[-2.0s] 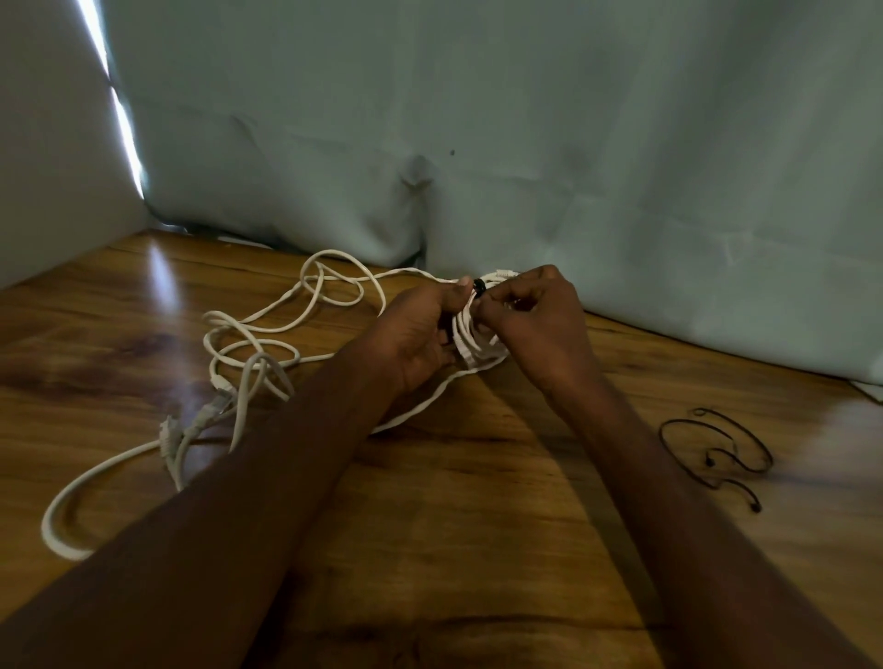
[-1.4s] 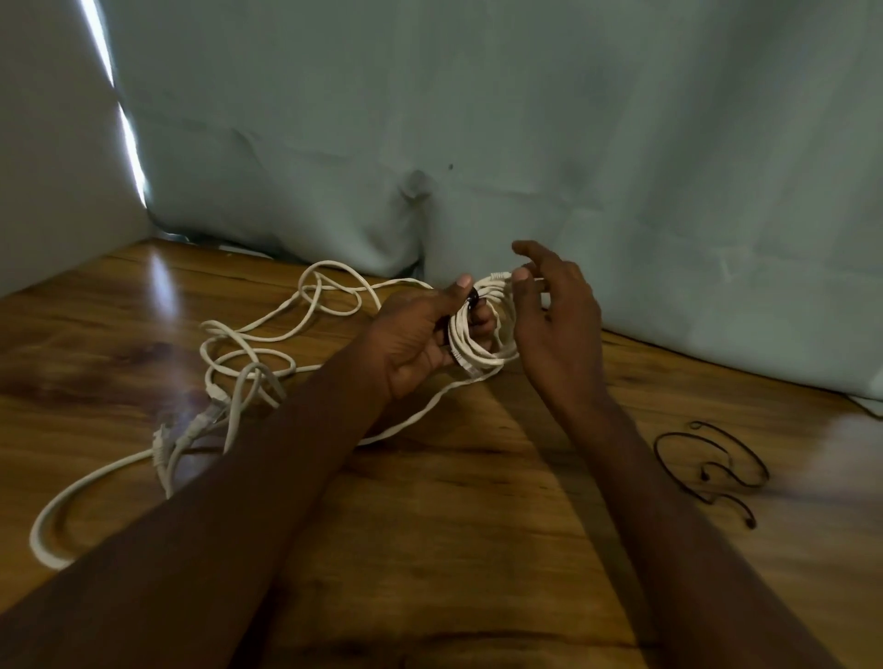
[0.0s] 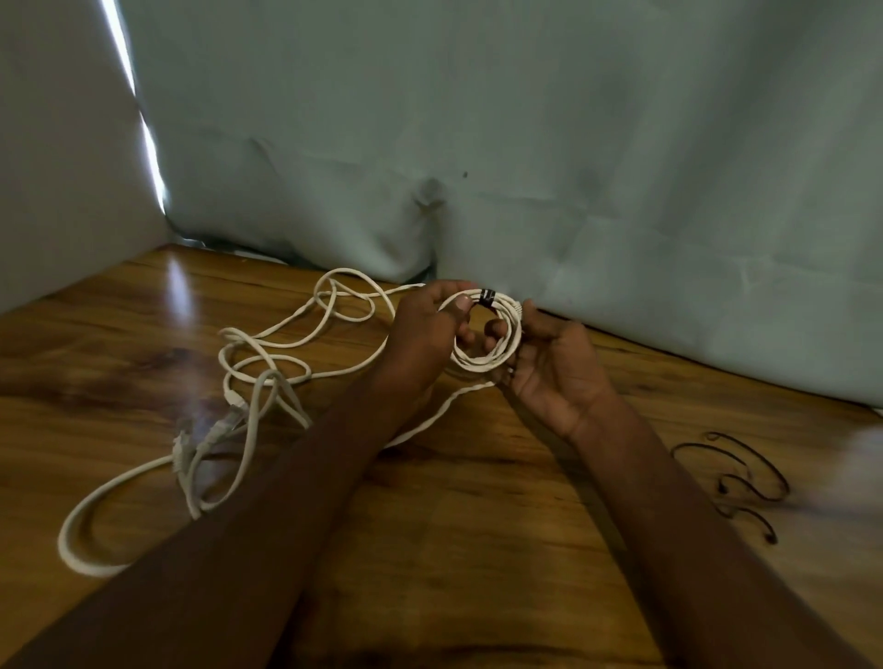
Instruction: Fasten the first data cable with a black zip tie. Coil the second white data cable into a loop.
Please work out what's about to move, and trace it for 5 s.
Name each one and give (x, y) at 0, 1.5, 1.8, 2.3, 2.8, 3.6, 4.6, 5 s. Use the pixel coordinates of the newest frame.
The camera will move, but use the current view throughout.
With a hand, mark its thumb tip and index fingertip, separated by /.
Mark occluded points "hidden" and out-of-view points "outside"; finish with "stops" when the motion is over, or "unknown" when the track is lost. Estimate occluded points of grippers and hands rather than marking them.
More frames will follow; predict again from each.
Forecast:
coiled white cable with black tie: (483, 331) (624, 544) (593, 539) (644, 564) stops
twisted white data cable: (342, 326) (342, 326) (342, 326) (425, 414) (369, 381) (348, 301) (456, 279) (451, 286)
left hand: (459, 302)/(472, 300) (579, 470)/(570, 477) (517, 483)/(511, 488) (392, 480)/(372, 449) (304, 411)/(295, 412) (204, 325)/(184, 303) (401, 284)/(402, 320) (335, 232)/(383, 244)
right hand: (518, 304)/(491, 313) (671, 477)/(649, 462) (578, 531)/(573, 464) (579, 571)/(579, 458) (404, 355)/(395, 365) (459, 281)/(444, 273) (480, 294)/(450, 308) (362, 378)/(379, 385)

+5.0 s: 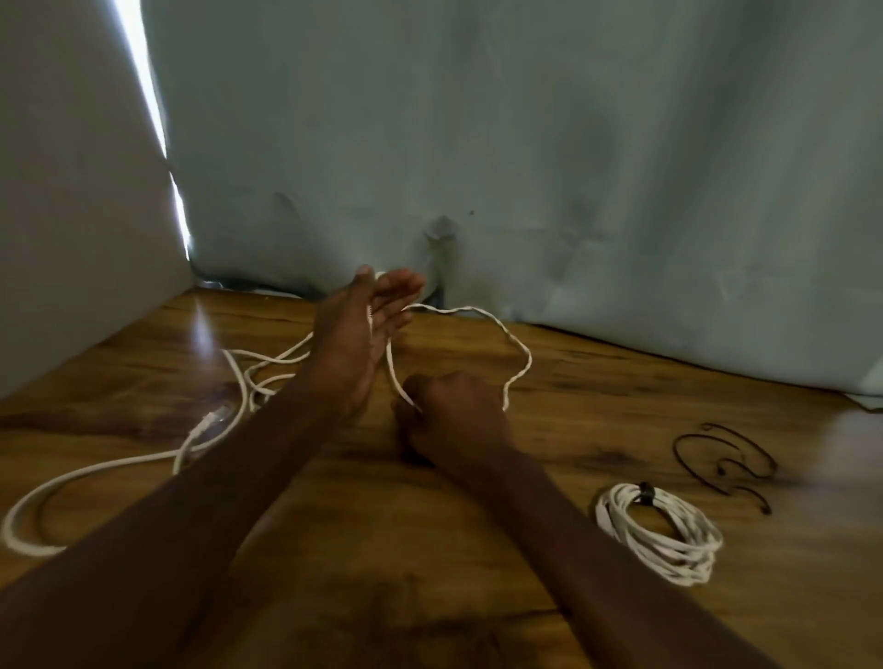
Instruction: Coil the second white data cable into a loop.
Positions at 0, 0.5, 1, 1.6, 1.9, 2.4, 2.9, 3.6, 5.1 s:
twisted white data cable: (462, 312) (418, 373) (435, 334) (372, 353) (417, 353) (410, 365) (426, 347) (400, 370) (419, 343)
left hand: (367, 273)/(409, 281) (426, 355)/(425, 387) (415, 310)/(412, 322) (364, 280)/(380, 301) (410, 318)/(406, 359) (421, 330)/(429, 368) (419, 308)/(420, 335) (401, 300)/(402, 330) (411, 299)/(397, 335)
right hand: (397, 399)/(410, 404) (453, 337)/(454, 338) (470, 323)/(458, 336) (361, 432)/(378, 432) (409, 345)/(420, 356) (460, 323)/(449, 332) (458, 331)/(441, 345) (389, 373)/(391, 377) (430, 332)/(412, 331)

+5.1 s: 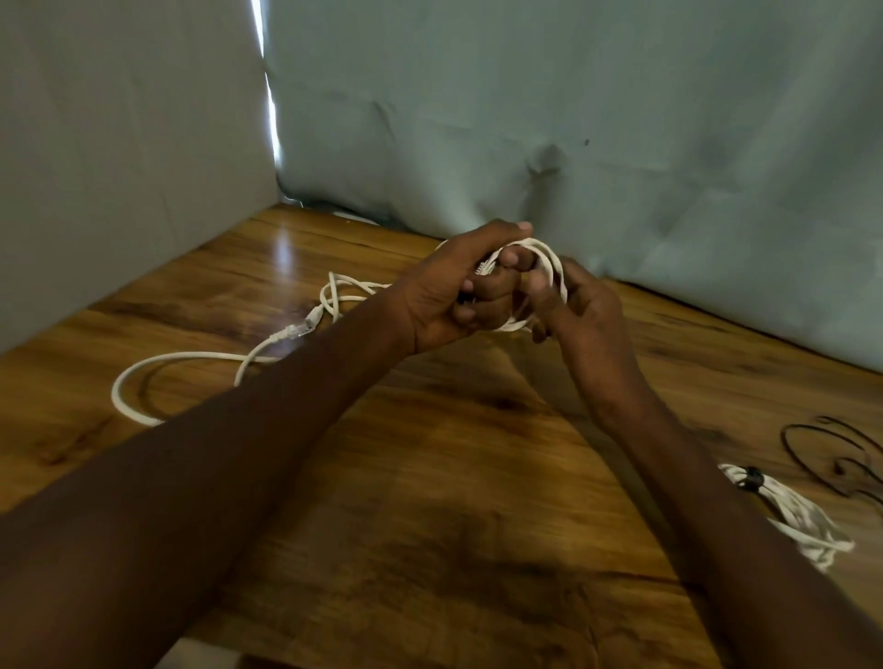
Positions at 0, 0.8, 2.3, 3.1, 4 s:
twisted white data cable: (526, 280) (479, 240) (505, 233) (493, 199) (513, 166)
left hand: (524, 231)/(508, 268) (452, 200)/(443, 213) (474, 237)/(453, 259) (486, 210)/(473, 238) (473, 184)/(479, 229)
right hand: (540, 270)/(519, 267) (553, 286)/(542, 306) (669, 260)/(647, 258) (571, 266)/(550, 279) (564, 318)/(634, 272)

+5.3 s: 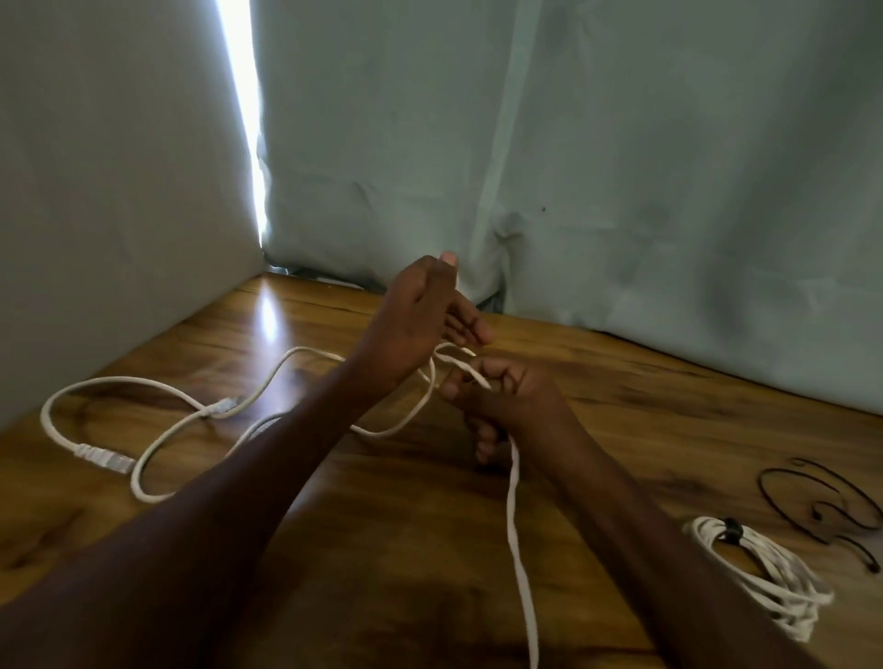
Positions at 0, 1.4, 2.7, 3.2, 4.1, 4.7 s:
twisted white data cable: (469, 370) (503, 334) (442, 281) (481, 359) (511, 322) (461, 273)
left hand: (450, 255)/(458, 294) (498, 285)/(495, 324) (425, 240)/(424, 255) (492, 259)/(478, 305) (518, 262)/(500, 320) (444, 221)/(456, 249)
right hand: (446, 386)/(441, 386) (520, 323)/(503, 306) (495, 365)/(492, 374) (467, 396)/(461, 389) (631, 302)/(589, 280) (562, 342)/(574, 310)

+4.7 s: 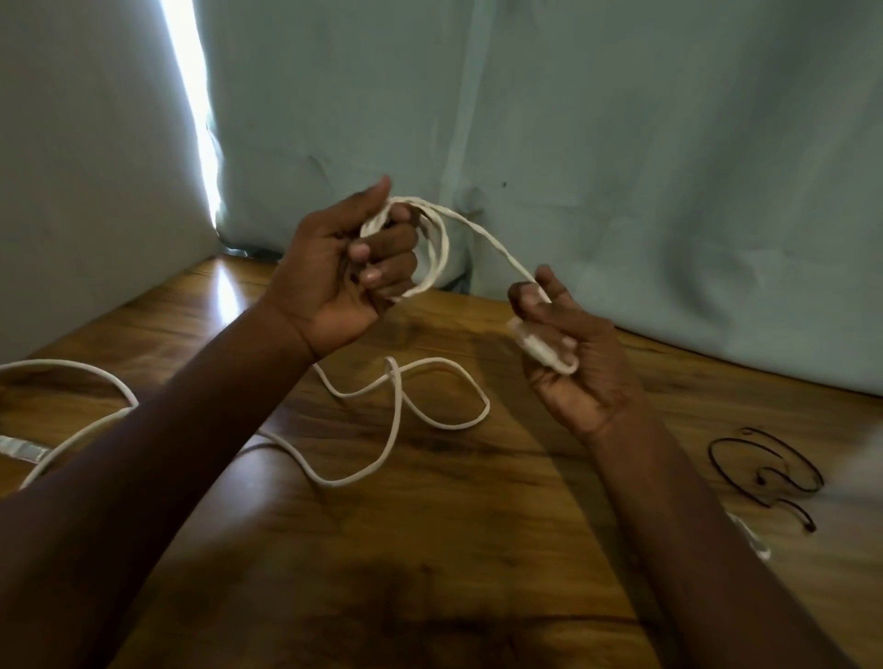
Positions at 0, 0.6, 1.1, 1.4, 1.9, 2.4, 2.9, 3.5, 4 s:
twisted white data cable: (411, 246) (427, 293) (471, 337) (468, 336) (460, 311) (452, 312) (463, 320) (642, 377) (657, 407)
left hand: (393, 190)/(404, 219) (444, 222)/(448, 269) (497, 290)/(452, 339) (489, 268)/(451, 327) (463, 252)/(470, 312) (461, 243)/(456, 307) (480, 268)/(466, 266) (643, 313)/(641, 360) (670, 350)/(682, 389)
right hand: (516, 315)/(530, 284) (424, 341)/(410, 362) (501, 276)/(494, 289) (505, 273)/(484, 251) (497, 295)/(485, 278) (497, 281)/(470, 280) (508, 288)/(488, 280) (696, 341)/(673, 316) (699, 370)/(673, 346)

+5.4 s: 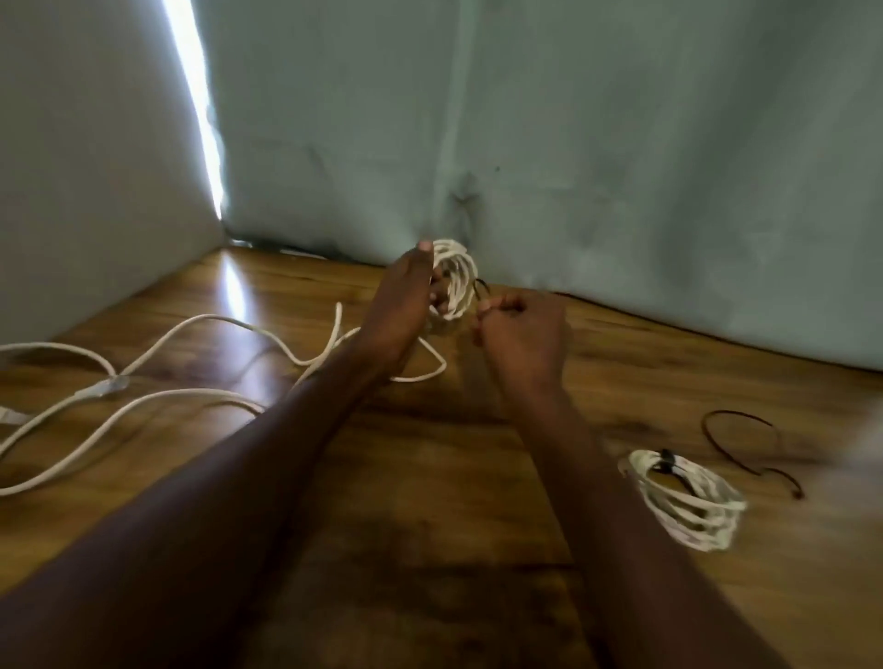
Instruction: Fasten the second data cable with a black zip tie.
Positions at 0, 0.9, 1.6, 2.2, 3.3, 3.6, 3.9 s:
twisted white data cable: (451, 279) (501, 290) (499, 293) (442, 285) (442, 306) (446, 312) (461, 325)
black zip tie: (481, 290) (479, 270) (477, 259) (441, 276) (498, 278) (500, 311) (484, 346)
left hand: (424, 245)/(444, 277) (491, 261)/(505, 307) (498, 268)/(499, 311) (422, 239)/(433, 274) (437, 247)/(450, 281) (445, 254)/(450, 289) (473, 270)/(469, 296)
right hand: (486, 307)/(477, 314) (512, 302)/(488, 294) (498, 284)/(491, 303) (479, 284)/(471, 268) (577, 241)/(545, 239) (573, 256)/(561, 251) (498, 278)/(492, 277)

